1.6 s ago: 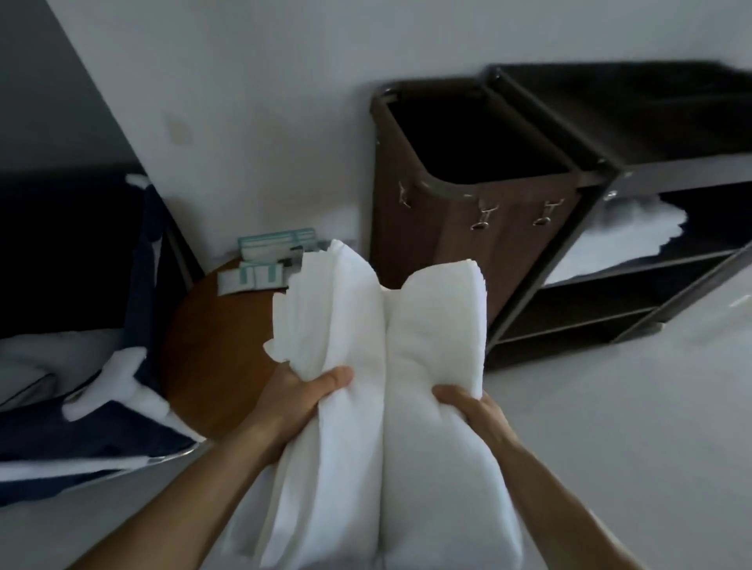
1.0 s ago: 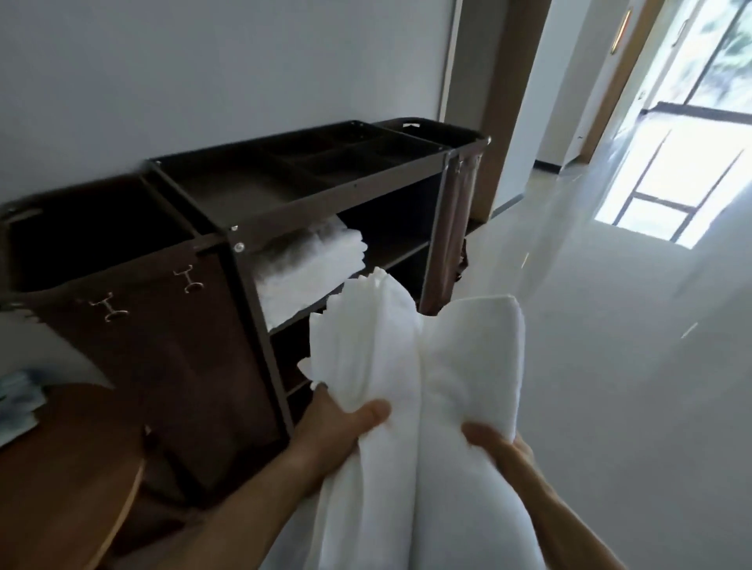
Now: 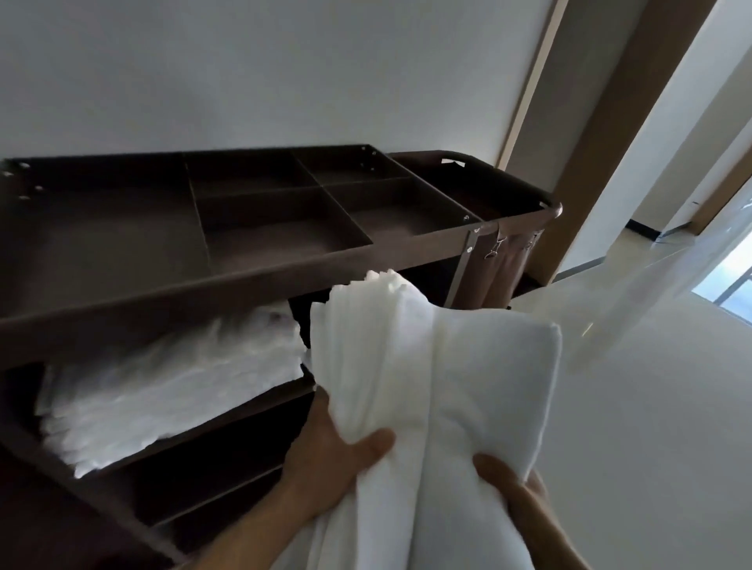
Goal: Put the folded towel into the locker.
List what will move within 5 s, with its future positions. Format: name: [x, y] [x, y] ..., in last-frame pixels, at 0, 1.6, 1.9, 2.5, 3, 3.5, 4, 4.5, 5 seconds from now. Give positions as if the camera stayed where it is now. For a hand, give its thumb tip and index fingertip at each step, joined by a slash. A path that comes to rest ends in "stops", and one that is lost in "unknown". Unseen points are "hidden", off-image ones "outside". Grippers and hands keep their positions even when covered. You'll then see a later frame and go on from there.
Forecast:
stack of folded white towels: hidden hidden hidden [382, 345] [396, 338] [396, 339] [399, 317] [377, 308] [378, 309]

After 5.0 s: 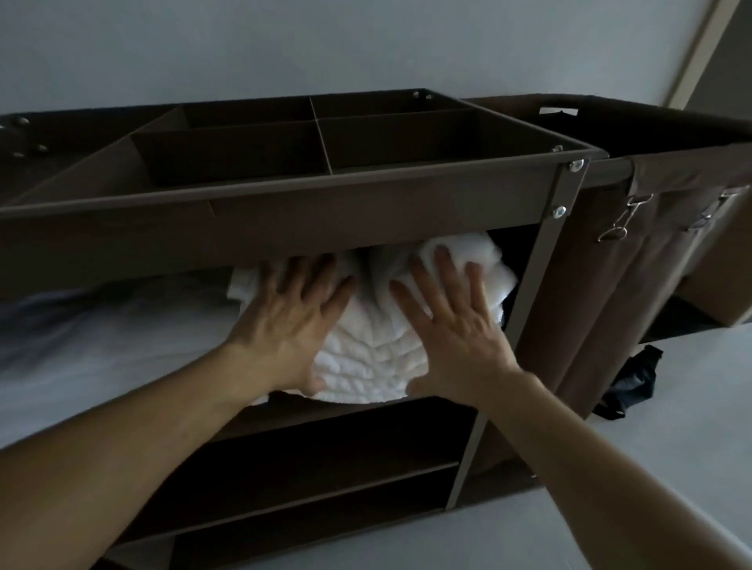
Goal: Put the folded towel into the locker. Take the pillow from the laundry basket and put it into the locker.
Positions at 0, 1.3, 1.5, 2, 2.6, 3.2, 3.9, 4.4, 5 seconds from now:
stack of folded white towels: [376, 323] [381, 306] [382, 282] [386, 277] [446, 266] [446, 303] [437, 307] [437, 307] hidden
left hand: [322, 383]/[342, 275] [328, 265]/[311, 266] [336, 286]/[310, 240] [335, 286]/[279, 252] [220, 306]/[195, 272] [156, 331]/[155, 288] unknown
right hand: [411, 385]/[401, 276] [392, 275]/[415, 257] [388, 279]/[419, 229] [392, 282]/[424, 244] [258, 308]/[268, 265] [188, 335]/[208, 288] unknown

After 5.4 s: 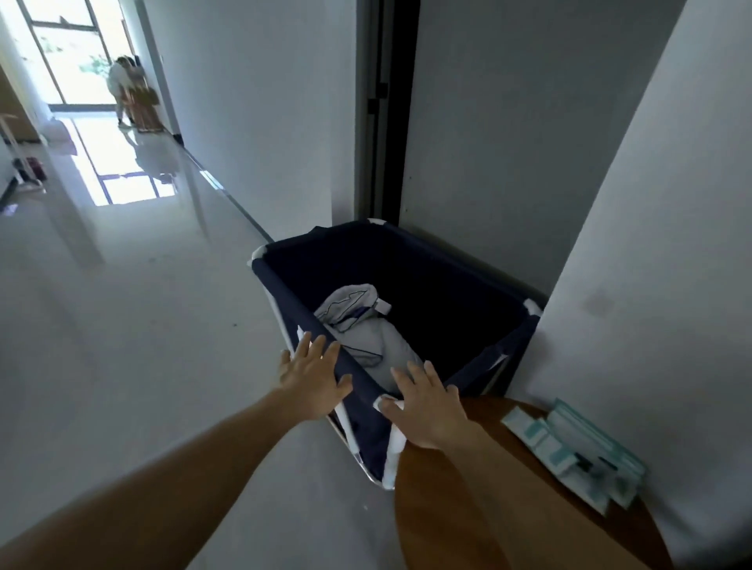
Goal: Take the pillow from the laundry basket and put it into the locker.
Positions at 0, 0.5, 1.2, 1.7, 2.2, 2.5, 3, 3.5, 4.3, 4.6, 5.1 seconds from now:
white pillow with dark piping: [350, 320] [350, 320] [350, 320] [350, 320] [345, 325] [350, 315] [358, 316] [366, 318] [358, 306] [361, 283] [371, 232]
plain white pillow: [394, 355] [394, 355] [394, 355] [394, 355] [394, 355] [394, 355] [394, 355] [387, 371] [379, 333] [388, 305] [392, 265]
left hand: [350, 370]/[335, 335] [311, 278]/[305, 256] [346, 279]/[347, 261] [355, 308]/[357, 283] [353, 323]/[356, 297] [344, 307]/[352, 288] [351, 298]/[365, 280] [379, 334]/[379, 309] [365, 307]/[365, 302] [371, 280]/[371, 276] [397, 224]/[404, 216]
right hand: [381, 396]/[393, 363] [328, 306]/[344, 291] [357, 287]/[373, 284] [352, 315]/[367, 320] [348, 336]/[347, 365] [358, 322]/[370, 324] [378, 344]/[383, 345] [396, 365]/[411, 386] [397, 336]/[396, 342] [412, 304]/[411, 309] [437, 237]/[437, 253]

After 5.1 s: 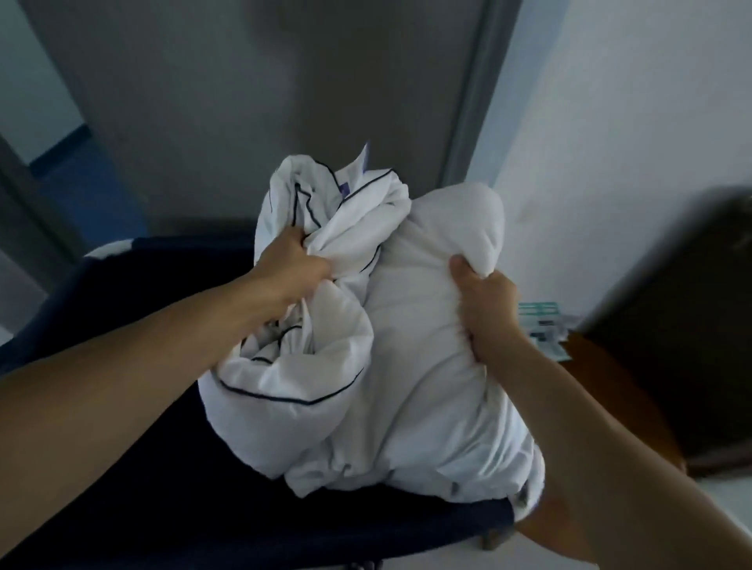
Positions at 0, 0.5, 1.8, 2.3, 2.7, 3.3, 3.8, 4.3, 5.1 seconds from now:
white pillow with dark piping: [303, 317] [631, 274] [604, 356] [584, 357] [591, 355] [623, 346] [637, 349] [692, 365] [633, 387]
plain white pillow: [429, 353] outside [719, 391] [689, 355] [686, 355] [683, 348] [723, 355] outside outside
left hand: [332, 267]/[324, 241] [689, 179]/[680, 147] [608, 310]/[572, 298] [576, 333]/[568, 311] [580, 328]/[577, 305] [631, 309]/[586, 303] [635, 313]/[601, 298] [702, 325]/[686, 322] [704, 328]/[702, 286]
right hand: [452, 254]/[453, 277] outside [650, 443]/[599, 401] [588, 330]/[565, 282] [591, 330]/[573, 322] [559, 326]/[550, 293] [627, 343]/[616, 324] [733, 317]/[718, 308] [693, 390]/[697, 390]

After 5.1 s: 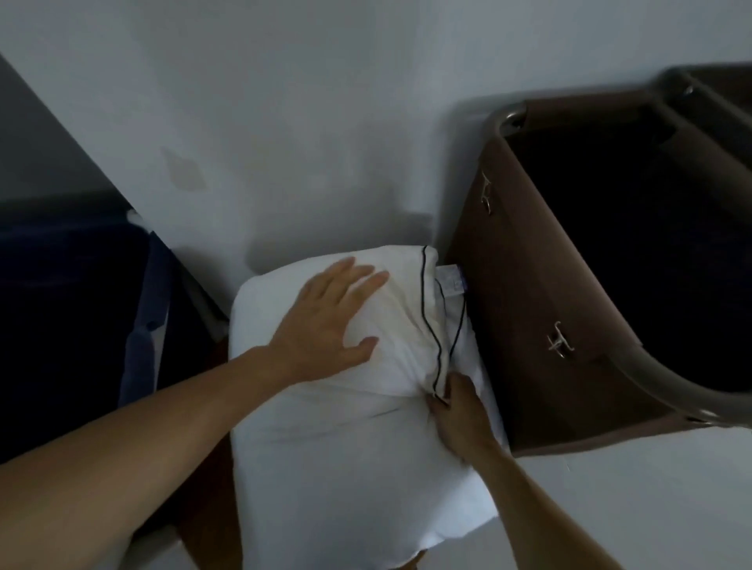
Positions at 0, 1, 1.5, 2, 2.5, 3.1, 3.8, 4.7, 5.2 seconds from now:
white pillow with dark piping: [347, 405] [376, 399] [373, 409] [318, 436] [293, 485] [329, 434] [336, 441] [320, 461] [331, 549]
left hand: [378, 338]/[382, 274] [300, 336]/[270, 334] [296, 360]/[288, 369] [203, 380]/[218, 384] [261, 412]/[255, 358] [338, 416]/[328, 368] [336, 424]/[327, 376] [234, 419]/[220, 419] [179, 512]/[206, 480]
right hand: [429, 400]/[438, 398] [430, 365]/[491, 376] [427, 369]/[455, 375] [404, 412]/[423, 409] [340, 424]/[374, 367] [357, 413]/[385, 371] [392, 407]/[460, 395] [388, 425]/[399, 424] [434, 522]/[450, 496]

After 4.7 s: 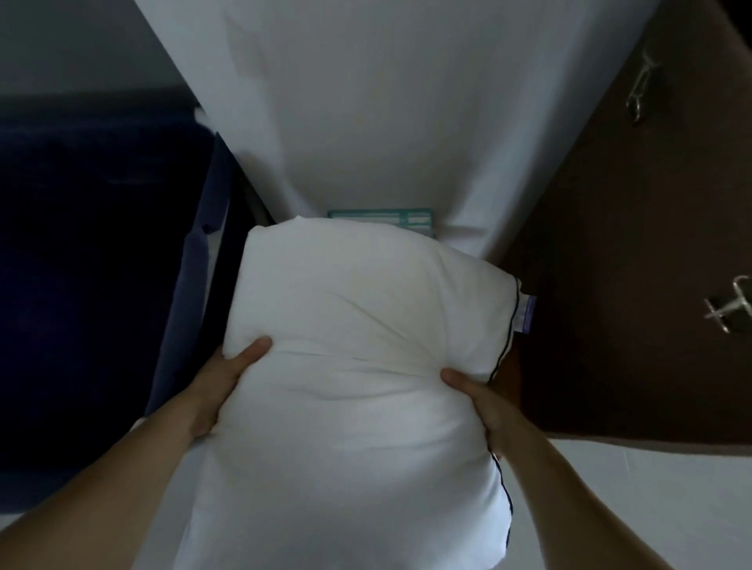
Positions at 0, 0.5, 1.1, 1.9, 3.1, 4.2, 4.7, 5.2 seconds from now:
white pillow with dark piping: [358, 394] [358, 486] outside outside outside outside outside outside
left hand: [275, 333]/[265, 332] [204, 412]/[239, 386] outside outside outside outside outside outside
right hand: [438, 373]/[449, 374] [480, 490]/[503, 466] outside outside outside outside unknown

